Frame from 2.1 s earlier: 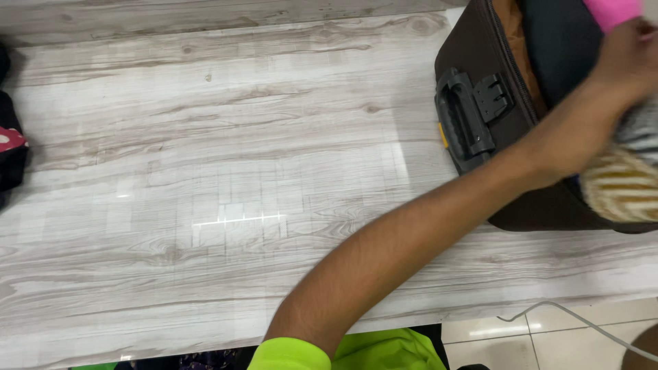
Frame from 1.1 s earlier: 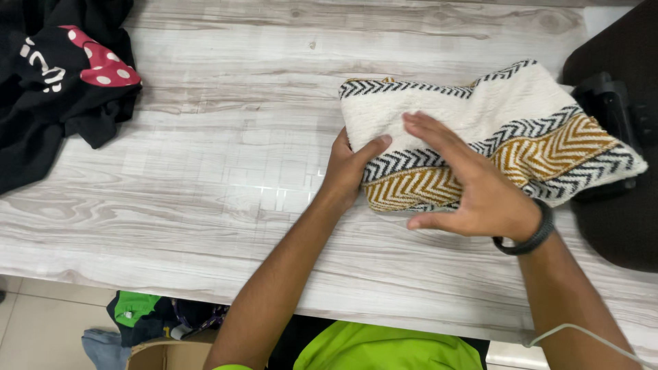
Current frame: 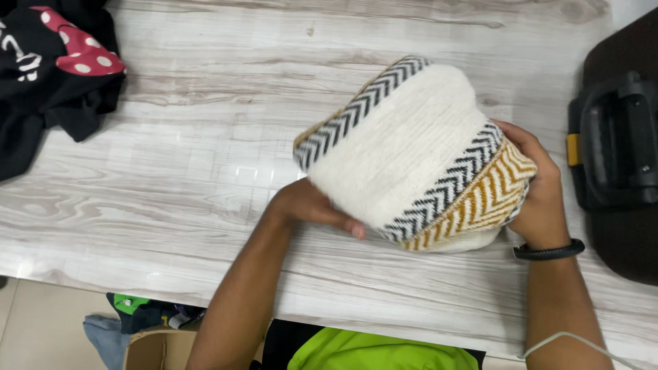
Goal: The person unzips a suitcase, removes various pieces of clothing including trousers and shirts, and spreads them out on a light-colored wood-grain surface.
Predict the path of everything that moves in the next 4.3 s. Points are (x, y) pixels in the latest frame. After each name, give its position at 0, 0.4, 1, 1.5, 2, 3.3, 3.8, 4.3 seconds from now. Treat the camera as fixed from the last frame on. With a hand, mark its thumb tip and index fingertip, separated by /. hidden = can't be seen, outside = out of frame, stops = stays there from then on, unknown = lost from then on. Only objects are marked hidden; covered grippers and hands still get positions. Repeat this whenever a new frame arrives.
white, mustard and black patterned Balmain sweater: (416, 156) (416, 173) (418, 145) (499, 117) (427, 110) (377, 120) (301, 128) (338, 144)
left hand: (358, 236)/(377, 187) (373, 239)/(386, 198) (391, 223)/(392, 190) (403, 187)/(388, 158) (416, 198)/(367, 114) (344, 178)/(324, 149) (344, 177)/(309, 141) (464, 235)/(472, 173)
right hand: (469, 172)/(492, 123) (471, 184)/(497, 120) (529, 219)/(513, 113) (492, 182)/(601, 168) (404, 211)/(396, 185) (416, 181)/(445, 147) (372, 218)/(358, 181) (499, 240)/(524, 187)

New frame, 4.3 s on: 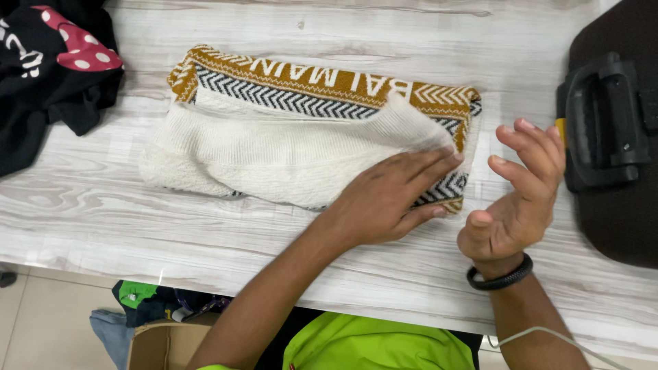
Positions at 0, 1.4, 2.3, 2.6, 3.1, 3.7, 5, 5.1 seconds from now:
white, mustard and black patterned Balmain sweater: (314, 128) (346, 77) (343, 66) (347, 109) (358, 126) (360, 153) (360, 183) (361, 172)
left hand: (440, 212)/(446, 151) (341, 113)/(311, 72) (226, 90)/(221, 86) (231, 136)/(235, 153) (321, 142)/(312, 135) (341, 203)/(339, 158) (363, 143)/(338, 143) (366, 86)/(336, 87)
right hand: (466, 211)/(489, 158) (457, 92)/(463, 68) (466, 85)/(483, 74) (520, 103)/(495, 117) (390, 153)/(406, 155) (396, 200)/(390, 164) (364, 141)/(373, 129) (369, 80)/(381, 70)

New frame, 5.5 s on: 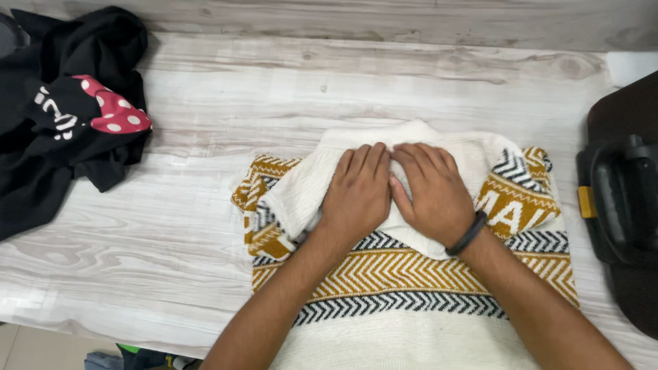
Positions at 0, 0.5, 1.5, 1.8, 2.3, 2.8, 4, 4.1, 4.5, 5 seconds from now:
white, mustard and black patterned Balmain sweater: (406, 247) (399, 250) (398, 207) (399, 206) (402, 219) (411, 216) (407, 215) (408, 216) (408, 212) (405, 210)
left hand: (387, 174)/(387, 150) (359, 176)/(353, 146) (390, 149)/(376, 125) (390, 152)/(375, 131) (390, 203)/(385, 167) (392, 240)/(389, 175) (426, 233)/(432, 222) (421, 224)/(416, 201) (394, 201)/(392, 187) (81, 67)/(55, 60)
right hand: (395, 175)/(395, 148) (432, 173)/(440, 137) (398, 155)/(398, 130) (402, 154)/(401, 131) (398, 213)/(393, 168) (453, 156)/(455, 139) (448, 154)/(449, 143) (448, 156)/(449, 143) (446, 154)/(448, 141) (441, 149)/(444, 140)

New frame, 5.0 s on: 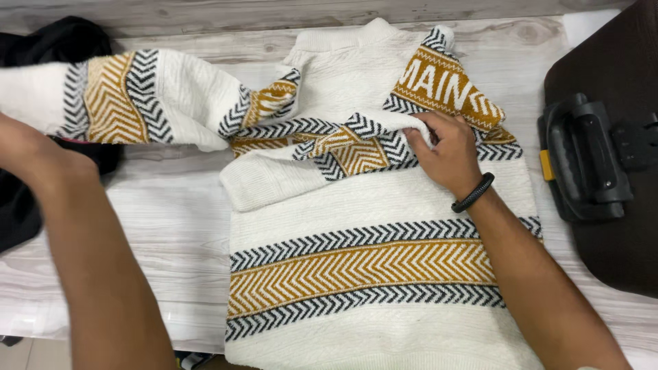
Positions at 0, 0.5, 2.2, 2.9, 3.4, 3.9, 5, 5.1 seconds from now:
white, mustard and black patterned Balmain sweater: (375, 195) (380, 199) (358, 194) (357, 200) (357, 193) (345, 193) (331, 191) (329, 189)
left hand: (41, 81)/(17, 76) (308, 169)/(286, 148) (304, 192)/(291, 158) (261, 127)/(231, 100) (245, 117)/(206, 95) (250, 120)/(203, 93) (239, 136)/(204, 112) (237, 138)/(213, 121)
right hand: (407, 132)/(410, 123) (413, 137)/(413, 124) (499, 75)/(573, 3) (370, 163)/(383, 119) (479, 100)/(542, 74) (391, 118)/(407, 77) (384, 115)/(402, 63) (379, 117)/(400, 55)

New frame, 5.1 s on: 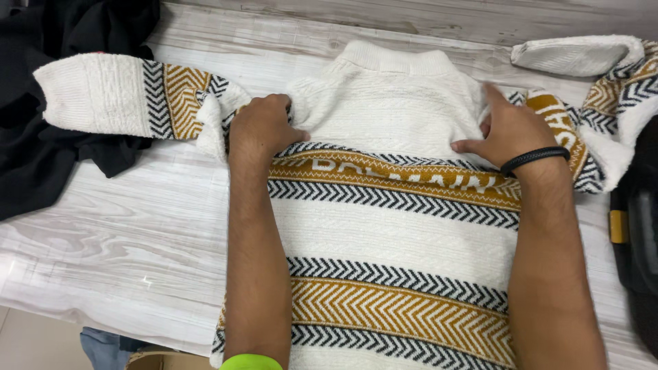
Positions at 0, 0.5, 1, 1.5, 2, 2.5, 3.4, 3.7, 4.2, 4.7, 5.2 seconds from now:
white, mustard and black patterned Balmain sweater: (391, 214) (401, 213) outside (415, 150) (407, 180) (404, 172) (424, 174) (420, 172) stops
left hand: (308, 144)/(285, 121) (302, 83)/(284, 48) outside (306, 241)/(304, 231) (427, 244)/(408, 241) (448, 330)/(418, 294) (439, 316)/(418, 305) (433, 318)/(415, 307) (444, 326)/(417, 310) (445, 333)/(422, 322) (447, 335)/(424, 325)
right hand: (456, 150)/(491, 92) (515, 79)/(528, 66) unknown

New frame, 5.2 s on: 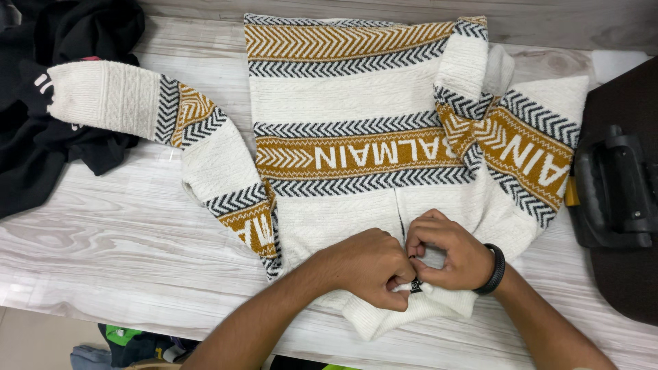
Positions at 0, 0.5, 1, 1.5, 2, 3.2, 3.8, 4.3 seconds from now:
left hand: (400, 297)/(379, 289) (400, 303)/(379, 295) (411, 274)/(373, 259) (401, 278)/(379, 273) (400, 283)/(379, 274) (274, 215)/(246, 187) (360, 239)/(339, 190) (360, 260)/(338, 203)
right hand: (416, 267)/(417, 258) (410, 255)/(412, 247) (409, 252)/(412, 243) (409, 236)/(411, 229) (406, 219)/(408, 211) (434, 220)/(449, 182) (437, 231)/(470, 174) (457, 216)/(482, 189)

